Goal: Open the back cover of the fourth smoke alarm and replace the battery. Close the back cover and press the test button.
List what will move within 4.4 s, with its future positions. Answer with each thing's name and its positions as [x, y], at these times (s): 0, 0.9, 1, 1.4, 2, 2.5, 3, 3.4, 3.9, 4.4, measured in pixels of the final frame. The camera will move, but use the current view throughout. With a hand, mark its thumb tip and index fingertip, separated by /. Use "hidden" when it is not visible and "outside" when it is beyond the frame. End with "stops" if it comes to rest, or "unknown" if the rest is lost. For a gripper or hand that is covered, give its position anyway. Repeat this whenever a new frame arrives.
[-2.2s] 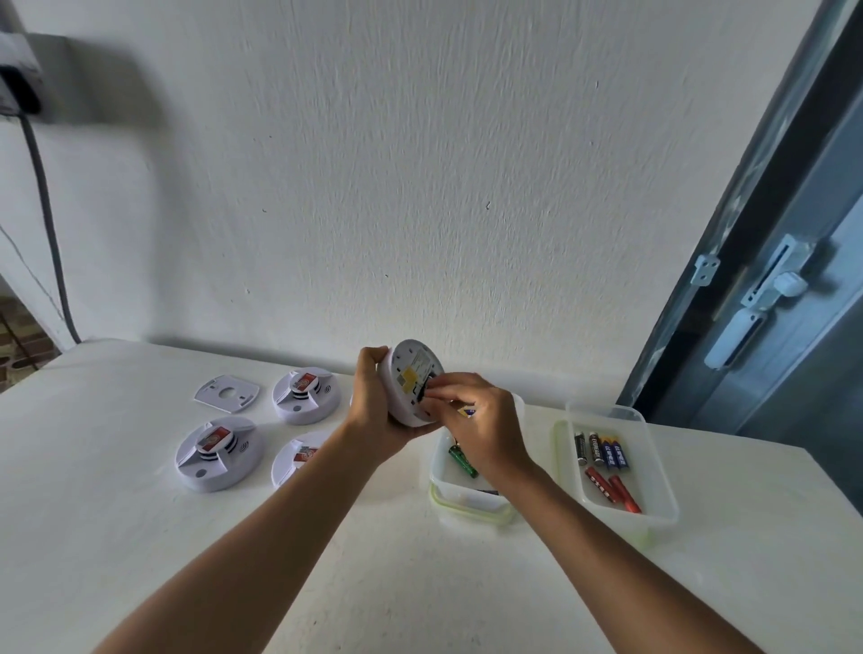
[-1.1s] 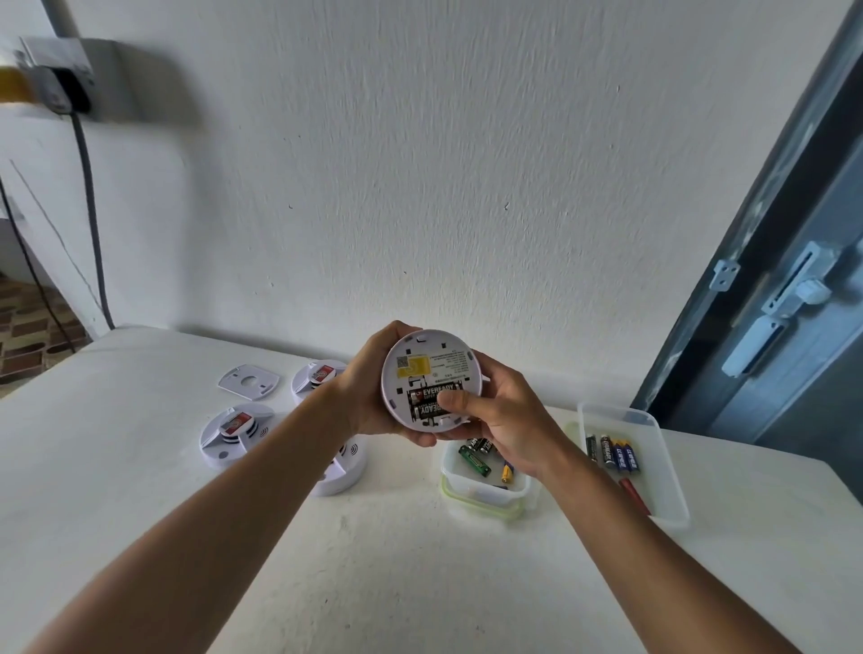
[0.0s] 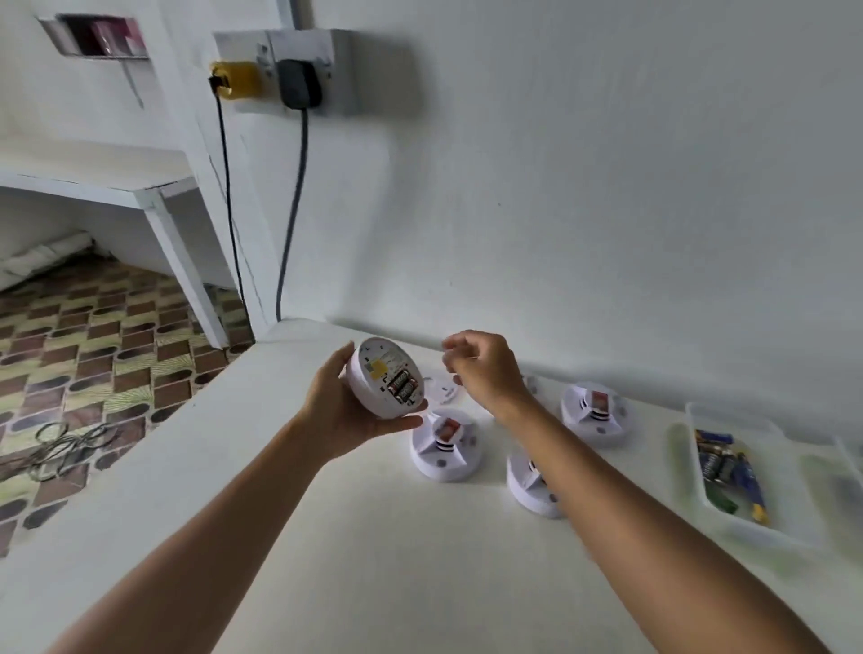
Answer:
round white smoke alarm: [386, 378] [283, 399] [286, 396] [292, 401] [292, 402] [293, 403] [295, 404] [298, 404] [288, 416] [301, 444]
flat white back cover: [440, 387] [355, 367] [334, 363] [296, 390] [293, 395] [295, 395] [297, 397] [302, 398] [297, 411] hidden
black AA battery: [398, 382] [295, 398] [296, 395] hidden hidden hidden hidden hidden hidden hidden
left hand: [360, 346]/[405, 363] [253, 379]/[315, 383] [254, 374]/[317, 378] [259, 377]/[313, 375] [257, 378]/[309, 381] [259, 380]/[310, 382] [265, 380]/[315, 382] [268, 377]/[318, 379] [278, 375]/[324, 390] [268, 419]/[276, 408]
right hand: [445, 357]/[437, 351] [342, 377]/[356, 341] [319, 370]/[334, 332] [279, 400]/[295, 362] [273, 409]/[295, 385] [289, 415]/[295, 377] [289, 415]/[305, 385] [279, 404]/[312, 390] [290, 404]/[293, 396] [302, 474]/[315, 413]

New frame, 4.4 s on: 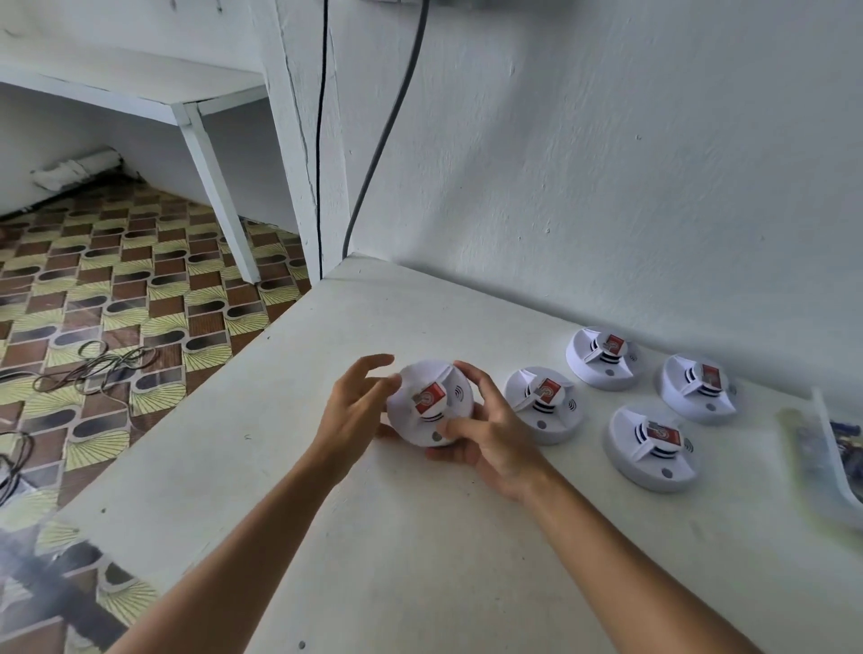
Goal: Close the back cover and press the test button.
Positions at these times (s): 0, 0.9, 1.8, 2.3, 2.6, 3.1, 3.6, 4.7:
left hand: [399, 372]/[397, 359] [388, 404]/[395, 395] stops
right hand: [435, 433]/[443, 370] [428, 446]/[442, 378] [432, 445]/[445, 377] [428, 445]/[443, 376] [427, 446]/[444, 377] [428, 446]/[444, 377] [461, 387]/[443, 375] [433, 448]/[445, 378]

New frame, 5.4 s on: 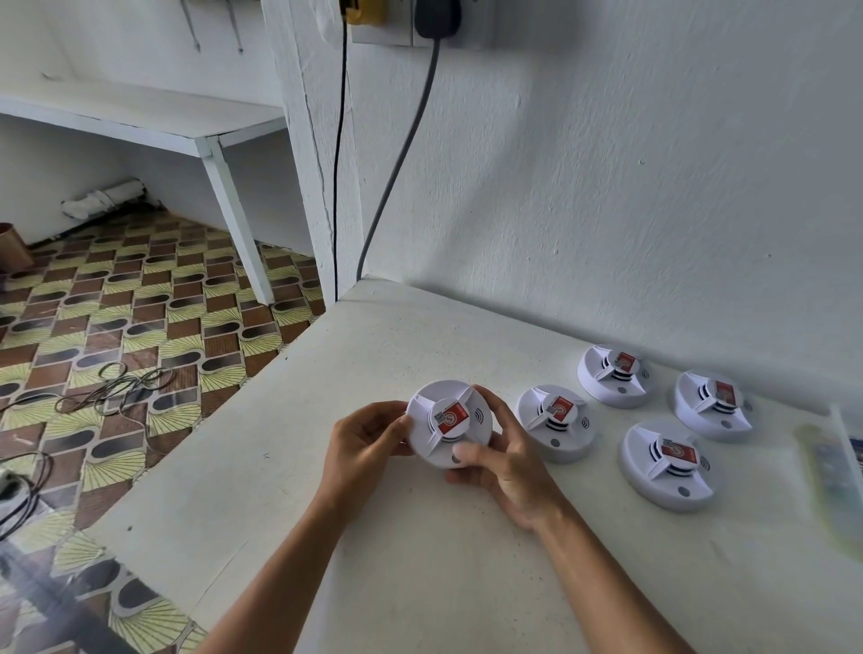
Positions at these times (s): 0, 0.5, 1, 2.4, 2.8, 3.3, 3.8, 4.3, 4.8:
round white smoke alarm: [449, 423] [450, 423] [449, 423] [448, 422] [448, 424] [448, 423] [449, 423] [451, 413] [538, 334]
left hand: [409, 418]/[417, 411] [406, 418]/[417, 410] [405, 419]/[416, 411] [407, 417]/[416, 409] [406, 418]/[415, 410] [409, 418]/[415, 410] [405, 420]/[414, 411] [413, 403]/[420, 399] [567, 369]/[547, 302]
right hand: [452, 449]/[460, 393] [499, 399]/[463, 392] [499, 399]/[463, 390] [502, 398]/[463, 391] [503, 399]/[464, 391] [498, 400]/[461, 394] [496, 400]/[463, 392] [496, 389]/[466, 389] [591, 308]/[551, 319]

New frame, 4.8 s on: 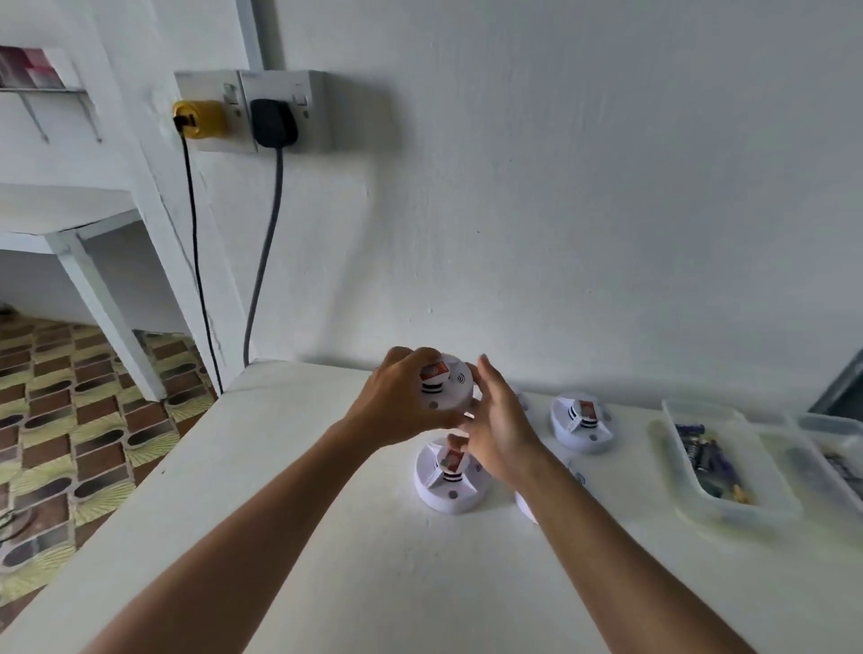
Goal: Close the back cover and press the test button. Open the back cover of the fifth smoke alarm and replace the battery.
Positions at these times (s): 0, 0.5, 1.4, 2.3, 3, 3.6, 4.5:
round white smoke alarm: [519, 401] [513, 403] [504, 408] [664, 394] [739, 409] [725, 362] [695, 378]
flat white back cover: hidden hidden hidden [670, 393] [737, 404] [722, 358] [695, 375]
left hand: [464, 416]/[440, 356] [450, 426]/[441, 377] [531, 428]/[517, 392] [650, 358]/[676, 380] [708, 352]/[679, 343] [782, 362]/[707, 329] [715, 337]/[653, 343]
right hand: [473, 358]/[440, 374] [498, 427]/[504, 382] [556, 376]/[564, 349] [669, 415]/[667, 380] [762, 360]/[714, 365] [769, 340]/[724, 322] [728, 343]/[673, 339]

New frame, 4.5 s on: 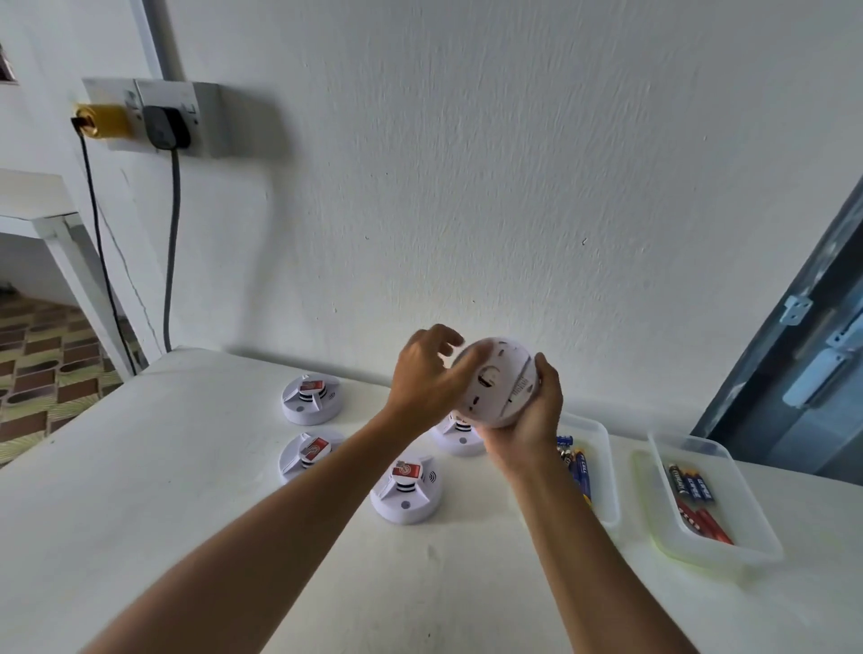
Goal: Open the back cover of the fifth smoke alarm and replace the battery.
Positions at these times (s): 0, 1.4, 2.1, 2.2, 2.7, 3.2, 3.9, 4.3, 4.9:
round white smoke alarm: [495, 383] [431, 396] [396, 406] [391, 404] [386, 412] [366, 395] [305, 385] [326, 386] [617, 414]
flat white back cover: [495, 380] [442, 394] [407, 405] [401, 404] [400, 410] [399, 377] [382, 403] [380, 421] [380, 421]
black AA battery: hidden hidden hidden hidden hidden hidden [319, 402] [340, 403] [628, 439]
black AA battery: hidden hidden hidden hidden hidden hidden [315, 391] [336, 393] [624, 425]
left hand: [493, 345]/[466, 350] [426, 362]/[461, 381] [390, 376]/[421, 396] [385, 373]/[416, 394] [383, 382]/[413, 400] [361, 368]/[397, 380] [287, 358]/[325, 365] [308, 356]/[342, 366] [612, 385]/[621, 391]
right hand: [531, 353]/[487, 347] [422, 409]/[456, 373] [393, 415]/[416, 384] [388, 418]/[408, 379] [385, 427]/[406, 385] [376, 399]/[392, 337] [378, 422]/[389, 404] [380, 384]/[378, 381] [626, 429]/[627, 425]

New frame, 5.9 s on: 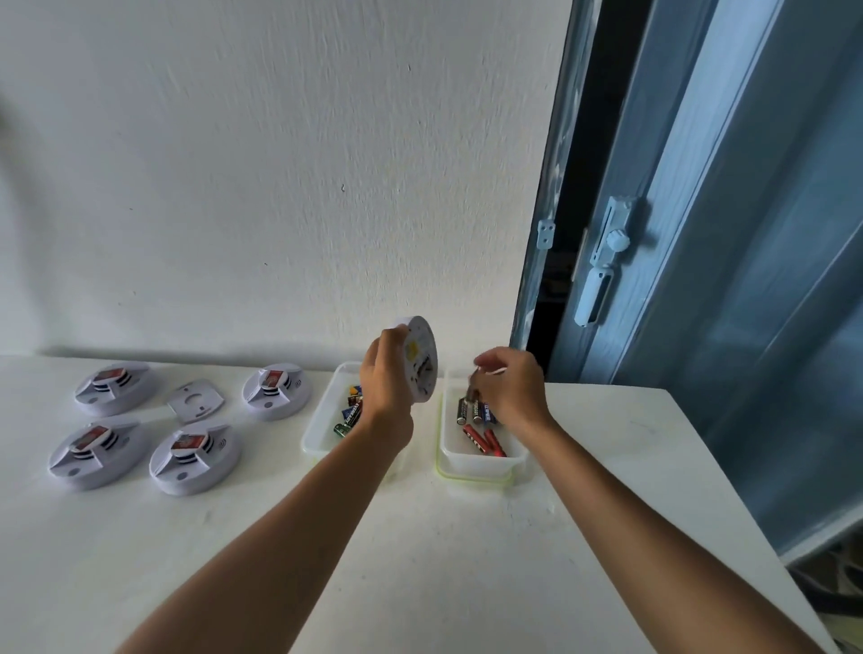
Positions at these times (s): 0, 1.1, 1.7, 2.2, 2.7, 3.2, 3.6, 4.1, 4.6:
round white smoke alarm: [417, 359] [420, 370] [414, 367] [400, 369] [326, 381] [302, 390] [296, 376] [300, 359] [286, 361]
black AA battery: [425, 367] [427, 382] [465, 374] hidden hidden hidden hidden hidden hidden
black AA battery: hidden hidden hidden hidden [381, 420] [358, 390] [339, 365] [306, 364] [296, 367]
left hand: [407, 330]/[415, 330] [414, 343]/[434, 356] [403, 335]/[428, 346] [388, 338]/[413, 349] [303, 349]/[335, 353] [279, 361]/[311, 363] [270, 349]/[310, 349] [270, 334]/[313, 333] [259, 337]/[292, 336]
right hand: [476, 377]/[472, 367] [432, 384]/[424, 384] [464, 352]/[463, 354] [478, 414]/[474, 424] [397, 397]/[381, 399] [371, 411]/[370, 403] [322, 377]/[341, 353] [327, 370]/[323, 342] [376, 387]/[353, 386]

